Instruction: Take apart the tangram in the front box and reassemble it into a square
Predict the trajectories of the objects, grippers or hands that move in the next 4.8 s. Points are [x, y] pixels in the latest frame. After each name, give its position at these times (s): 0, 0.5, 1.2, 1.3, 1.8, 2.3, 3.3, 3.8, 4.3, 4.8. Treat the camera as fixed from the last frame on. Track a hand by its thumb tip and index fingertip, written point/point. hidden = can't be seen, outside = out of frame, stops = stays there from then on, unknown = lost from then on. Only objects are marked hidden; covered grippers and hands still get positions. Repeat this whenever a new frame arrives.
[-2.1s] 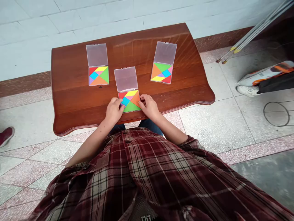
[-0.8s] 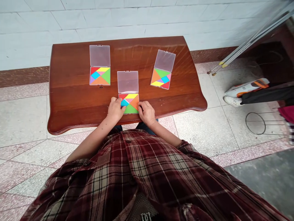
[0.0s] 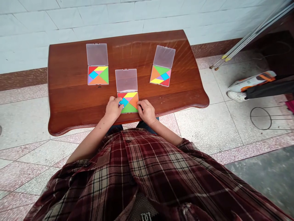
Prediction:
clear plastic tangram case: [127, 91] [127, 92] [128, 74] [128, 69] [126, 60] stops
clear plastic tangram case with white base: [98, 65] [98, 65] [96, 67] [95, 70] [108, 87] [111, 92] stops
large green triangle: [105, 75] [105, 75] [104, 77] [104, 80] [117, 96] [122, 99] [124, 95] [121, 97] stops
yellow parallelogram: [101, 69] [101, 69] [100, 71] [99, 74] [111, 91] [115, 95] stops
red triangle: [91, 69] [91, 69] [90, 72] [89, 76] [101, 92] [106, 100] [107, 97] stops
small pink triangle: [99, 72] [99, 72] [98, 75] [97, 78] [110, 95] [115, 99] stops
blue square: [93, 75] [93, 75] [92, 78] [92, 82] [105, 98] [111, 104] stops
large orange triangle: [98, 81] [98, 81] [98, 84] [98, 87] [112, 104] [119, 108] stops
small purple triangle: [90, 79] [90, 79] [89, 82] [88, 85] [102, 102] hidden hidden hidden hidden hidden
left hand: [122, 106]/[122, 101] [114, 99]/[111, 93] [92, 88]/[93, 90] [92, 92]/[94, 94] [104, 111]/[108, 110] [114, 116]/[116, 116] [114, 105]/[110, 97] stops
right hand: [139, 105]/[136, 105] [135, 111]/[135, 107] [133, 94]/[133, 96] [133, 88]/[133, 90] [132, 78]/[130, 80] [127, 103]/[124, 102] [128, 100]/[125, 92] [122, 103]/[122, 95] [125, 103]/[123, 95] [126, 101]/[122, 92]

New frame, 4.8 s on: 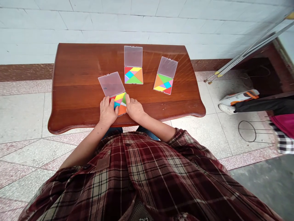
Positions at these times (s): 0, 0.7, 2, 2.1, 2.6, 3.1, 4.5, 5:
clear plastic tangram case with white base: [115, 93] [115, 93] [117, 100] stops
large green triangle: [124, 99] [126, 100] [137, 99] stops
yellow parallelogram: [119, 96] [119, 96] [121, 103] [121, 103] [120, 105] [121, 105] [142, 100] [142, 100]
red triangle: [113, 98] [112, 98] [113, 105] stops
small pink triangle: [119, 101] [119, 101] [121, 108] [121, 107] hidden hidden [121, 107] hidden
blue square: [117, 105] [116, 105] [118, 111] [118, 110] [120, 112] [120, 112] [118, 111] [116, 111]
large orange triangle: [122, 110] [122, 111] [123, 117] stops
left hand: [117, 107]/[115, 100] [117, 107]/[114, 100] [117, 113]/[116, 105] [117, 113]/[116, 105] [118, 113]/[117, 106] [117, 113]/[117, 106] [119, 114]/[115, 105] [120, 113]/[112, 101]
right hand: [129, 104]/[127, 95] [123, 104]/[126, 99] [126, 106]/[124, 99] [125, 106]/[124, 97] [125, 103]/[125, 100] [122, 103]/[125, 95] [127, 107]/[124, 102] [118, 106]/[117, 102]

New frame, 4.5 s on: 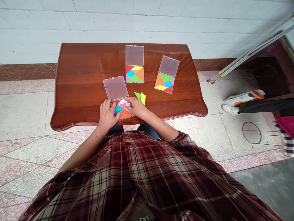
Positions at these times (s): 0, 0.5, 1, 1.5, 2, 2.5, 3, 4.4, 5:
red triangle: [116, 103] [115, 103] [116, 104] [116, 100] [140, 95] [146, 96] [152, 97] stops
small pink triangle: [122, 106] hidden hidden hidden [123, 104] [124, 103] [125, 102] [144, 96] [144, 96]
blue square: [119, 109] [117, 110] [118, 110] [118, 110] [119, 110] [119, 109] [120, 107] [120, 106] [124, 100]
left hand: [120, 112]/[116, 103] [120, 112]/[113, 100] [121, 113]/[114, 101] [122, 112]/[114, 100] [115, 110]/[113, 104] [121, 120]/[119, 112] [121, 118]/[120, 111] [120, 118]/[119, 110] [120, 117]/[117, 107]
right hand: [127, 106]/[125, 101] [119, 105]/[118, 101] [119, 106]/[119, 102] [118, 102]/[118, 101] [146, 94]/[147, 95] [144, 98]/[141, 96] [126, 104]/[123, 102] [123, 105]/[121, 102] [125, 103]/[126, 104]

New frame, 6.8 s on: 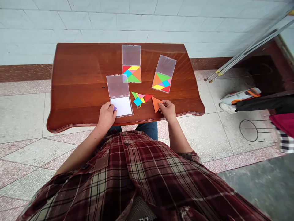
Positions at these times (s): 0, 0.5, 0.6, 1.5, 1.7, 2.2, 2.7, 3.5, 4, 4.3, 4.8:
large orange triangle: [156, 104] [157, 103] [157, 103] [148, 106] [140, 108] [136, 108] [136, 108] [142, 103] [141, 104] [141, 104] [132, 114]
small purple triangle: [115, 109] [114, 108] [113, 108] [111, 107] hidden hidden hidden [131, 104] [134, 108] stops
left hand: [115, 110]/[115, 108] [115, 108]/[115, 108] [113, 109]/[114, 107] [111, 109]/[111, 108] [111, 108]/[111, 107] [108, 108]/[110, 107] [110, 107]/[112, 104] [129, 105]/[131, 102] [131, 104]/[131, 106] [127, 101]/[128, 103] [131, 113]/[130, 116]
right hand: [158, 103]/[161, 103] [159, 102]/[162, 103] [160, 102]/[161, 103] [152, 105]/[152, 106] [143, 107]/[144, 107] [139, 108]/[141, 107] [139, 108]/[140, 107] [146, 104]/[146, 104] [146, 104]/[146, 104] [146, 104]/[146, 104] [136, 112]/[135, 113]

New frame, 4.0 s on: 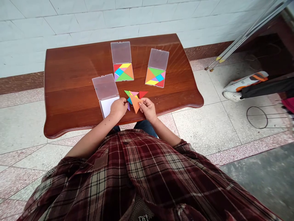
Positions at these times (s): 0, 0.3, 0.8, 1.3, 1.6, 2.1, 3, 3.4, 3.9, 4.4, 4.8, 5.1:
large orange triangle: [135, 103] [135, 102] [126, 113] [130, 108] [130, 106] [128, 107] [128, 107] [128, 107] [128, 108] [128, 107] [127, 107] [121, 106]
left hand: [125, 104]/[127, 105] [121, 101]/[123, 103] [125, 113]/[125, 116] [105, 109]/[106, 111] [100, 109]/[101, 107] [105, 107]/[100, 99] [104, 107]/[100, 99] [102, 106]/[98, 100] [101, 107]/[100, 103] [101, 107]/[100, 103] [104, 109]/[105, 104] [126, 116]/[123, 105]
right hand: [139, 102]/[140, 102] [139, 102]/[140, 102] [129, 112]/[130, 112] [133, 109]/[137, 111] [133, 107]/[136, 110] [132, 109]/[135, 110] [132, 108]/[135, 111] [132, 109]/[135, 111] [132, 109]/[135, 111] [132, 108]/[135, 110] [131, 108]/[134, 111] [123, 109]/[126, 110]

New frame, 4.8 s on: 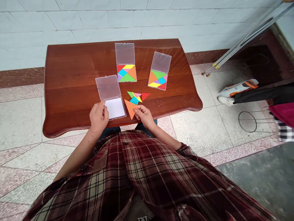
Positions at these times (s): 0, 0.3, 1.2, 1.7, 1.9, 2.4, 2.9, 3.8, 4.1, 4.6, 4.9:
yellow parallelogram: [139, 99] [139, 99] [139, 99] [139, 99] [139, 99] [139, 99] [139, 99] [139, 99] [139, 99] [139, 99] [135, 94]
large orange triangle: [130, 108] [125, 106] [116, 110] [114, 105] [110, 105] [107, 105] stops
left hand: [107, 109]/[108, 104] [128, 117]/[126, 106] [119, 113]/[119, 113] [102, 110]/[103, 111] [104, 111]/[104, 110] [107, 113]/[105, 108] [106, 112]/[105, 107] [107, 111]/[105, 107] [108, 113]/[105, 106] [100, 110]/[100, 108] [102, 111]/[102, 109]
right hand: [134, 109]/[137, 112] [126, 110]/[129, 111] [123, 106]/[124, 109] [119, 98]/[122, 100] [115, 99]/[118, 100] [115, 101]/[114, 98] [116, 104]/[114, 102] [132, 103]/[131, 102] [150, 101]/[149, 100] [134, 97]/[136, 92] [135, 99]/[137, 94]

